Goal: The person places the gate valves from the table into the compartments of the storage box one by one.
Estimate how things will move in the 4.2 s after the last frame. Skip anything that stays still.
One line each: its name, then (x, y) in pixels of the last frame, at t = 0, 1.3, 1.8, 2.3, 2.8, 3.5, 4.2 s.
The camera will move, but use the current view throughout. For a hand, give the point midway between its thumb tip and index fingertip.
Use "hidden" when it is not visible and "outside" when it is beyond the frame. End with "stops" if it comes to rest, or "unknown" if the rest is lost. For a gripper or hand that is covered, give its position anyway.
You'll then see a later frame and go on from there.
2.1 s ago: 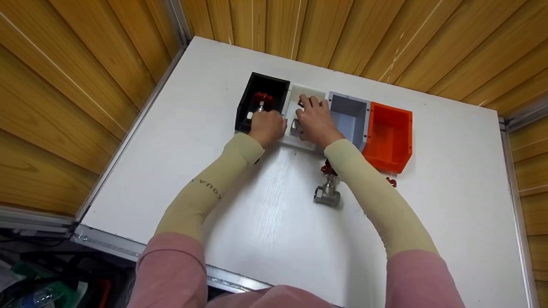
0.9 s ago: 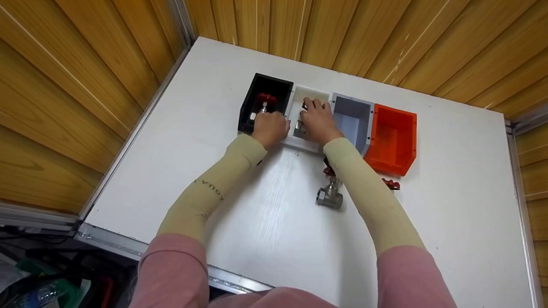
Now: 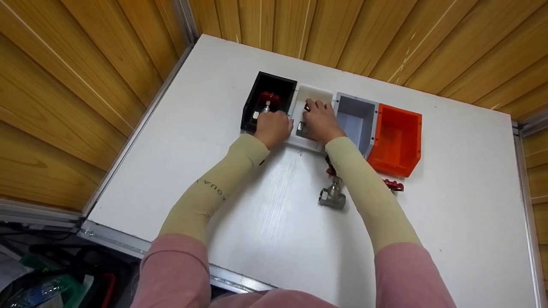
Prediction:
left hand: (291, 126) (291, 126) (290, 126) (290, 127) (290, 127) (292, 126) (302, 125)
right hand: (310, 122) (306, 125) (308, 121) (310, 117) (314, 120) (327, 127) (341, 134)

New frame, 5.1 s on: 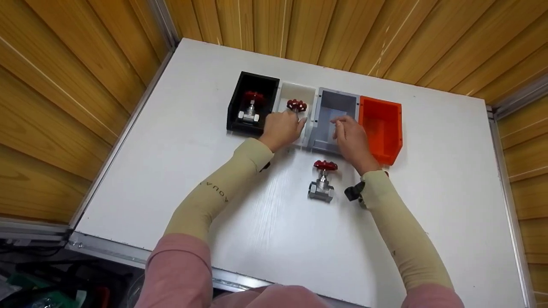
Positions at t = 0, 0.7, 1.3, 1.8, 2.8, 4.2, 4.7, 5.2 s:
metal gate valve with red handwheel: (322, 182) (322, 182) (322, 182) (322, 182) (322, 182) (326, 176) (332, 165) (337, 151)
left hand: (302, 127) (308, 128) (311, 128) (314, 128) (319, 131) stops
right hand: (337, 129) (327, 144) (328, 162) (325, 168) (321, 173) (324, 172) (329, 161) (333, 148)

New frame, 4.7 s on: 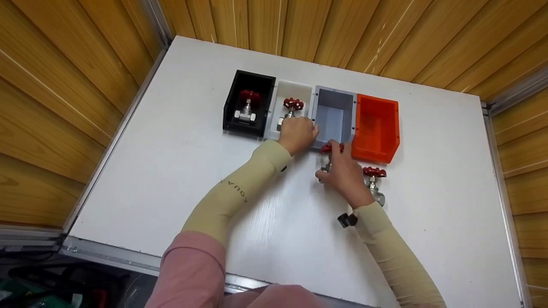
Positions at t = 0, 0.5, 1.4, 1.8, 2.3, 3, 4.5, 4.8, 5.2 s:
metal gate valve with red handwheel: (330, 164) (335, 150) (334, 133) (334, 128) (333, 121) (332, 119) (326, 122) stops
right hand: (327, 160) (330, 147) (331, 129) (330, 124) (331, 117) stops

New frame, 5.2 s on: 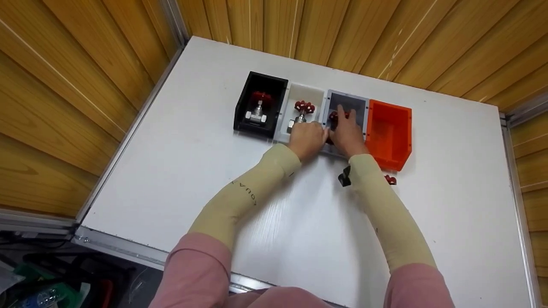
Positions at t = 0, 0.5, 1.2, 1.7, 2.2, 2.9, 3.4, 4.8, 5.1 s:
left hand: (326, 135) (326, 135) (326, 136) (325, 137) (325, 137) (336, 133) (349, 138) (366, 148) (369, 149)
right hand: (338, 120) (340, 120) (343, 120) (349, 125) (354, 130) (364, 140) (374, 147) (385, 187) (382, 189)

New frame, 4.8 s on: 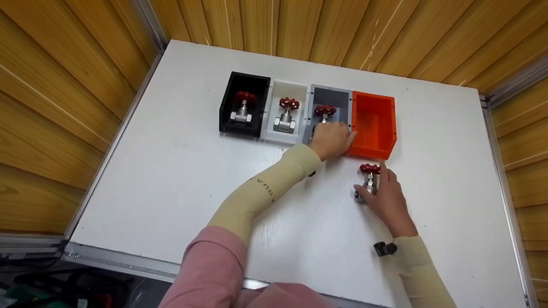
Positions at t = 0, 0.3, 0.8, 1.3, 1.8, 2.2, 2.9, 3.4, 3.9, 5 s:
metal gate valve with red handwheel: (370, 184) (370, 184) (370, 184) (370, 181) (370, 181) (368, 180) (370, 170) (368, 157) (369, 147) (365, 130)
right hand: (374, 176) (371, 179) (373, 179) (376, 178) (374, 177) (373, 177) (377, 167) (376, 154) (377, 142) (374, 125)

